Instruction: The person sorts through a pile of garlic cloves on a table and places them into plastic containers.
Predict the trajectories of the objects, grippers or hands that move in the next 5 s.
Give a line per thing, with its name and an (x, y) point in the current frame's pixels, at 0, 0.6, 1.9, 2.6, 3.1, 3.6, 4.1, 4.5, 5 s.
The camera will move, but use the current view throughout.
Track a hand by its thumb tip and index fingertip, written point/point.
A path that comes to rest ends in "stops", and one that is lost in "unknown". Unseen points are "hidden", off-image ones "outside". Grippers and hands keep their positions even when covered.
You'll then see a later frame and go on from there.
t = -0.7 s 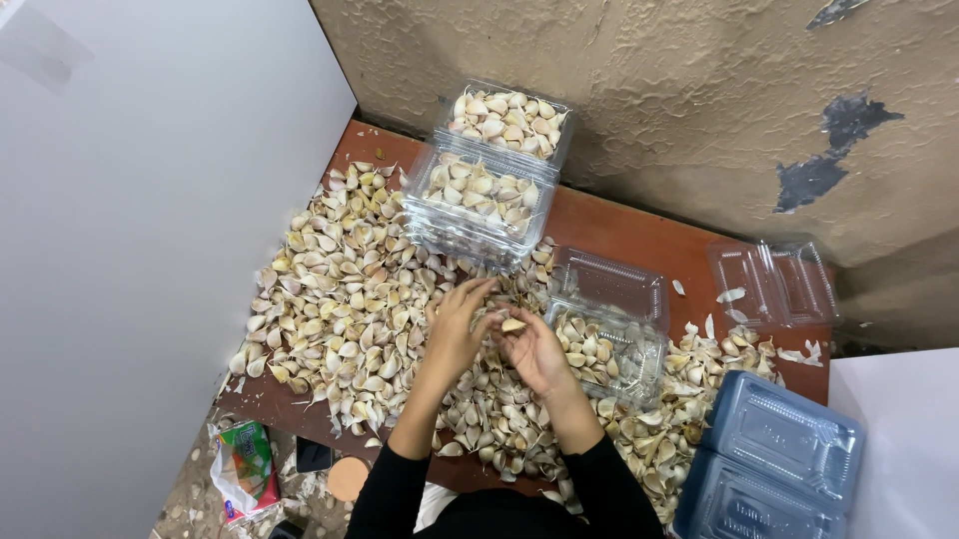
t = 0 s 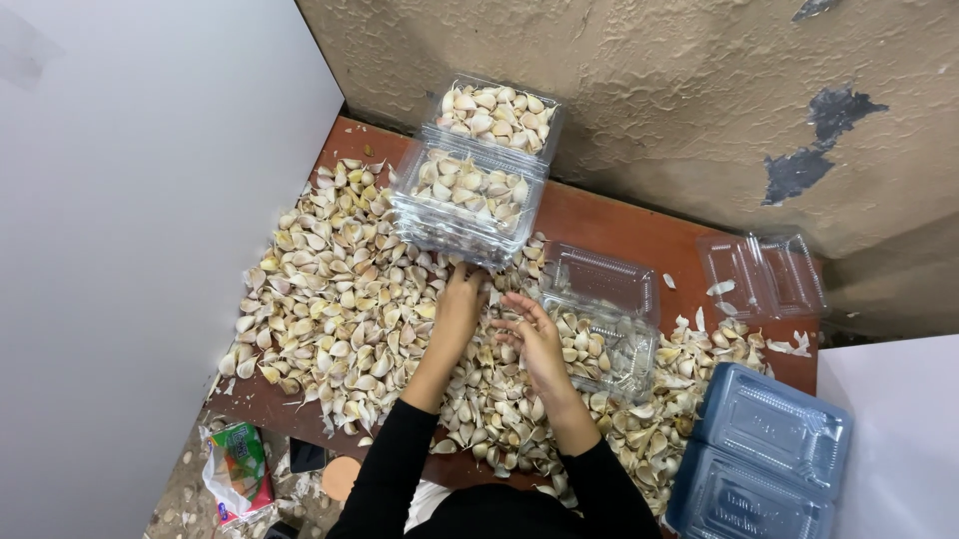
handful of garlic cloves: (504, 324) (504, 324) (506, 338) (515, 342) (521, 343) (504, 339) (509, 330) (517, 333) (516, 334)
left hand: (484, 300)/(486, 284) (485, 308)/(487, 289) (483, 292)/(488, 286) (475, 301)/(469, 293) (447, 313)/(442, 294) (463, 302)/(473, 289) (491, 320)/(502, 325) (431, 280)/(431, 266) (457, 283)/(452, 278)
right hand: (516, 331)/(512, 296) (520, 317)/(498, 305) (517, 309)/(493, 308) (520, 314)/(505, 313) (520, 311)/(523, 331) (513, 316)/(496, 316) (524, 316)/(502, 313) stops

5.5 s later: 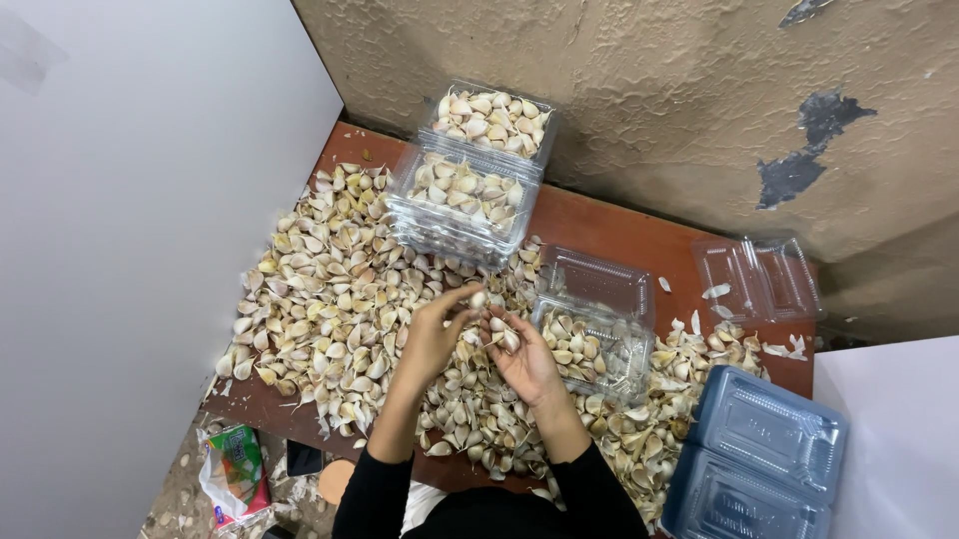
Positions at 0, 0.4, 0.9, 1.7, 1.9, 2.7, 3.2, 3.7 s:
handful of garlic cloves: (503, 334) (505, 334) (498, 334) (508, 330) (507, 331) (590, 342) (628, 348) (606, 349)
left hand: (475, 315)/(481, 289) (436, 297)/(445, 278) (445, 287)/(451, 279) (487, 320)/(484, 305) (493, 329)/(493, 313) (544, 325)/(559, 309) (593, 364)/(600, 357) (585, 350)/(591, 342)
right hand: (513, 317)/(493, 308) (515, 315)/(496, 305) (504, 326)/(496, 311) (514, 319)/(501, 309) (515, 321)/(501, 312) (603, 324)/(591, 316) (639, 333)/(627, 328) (587, 356)/(595, 332)

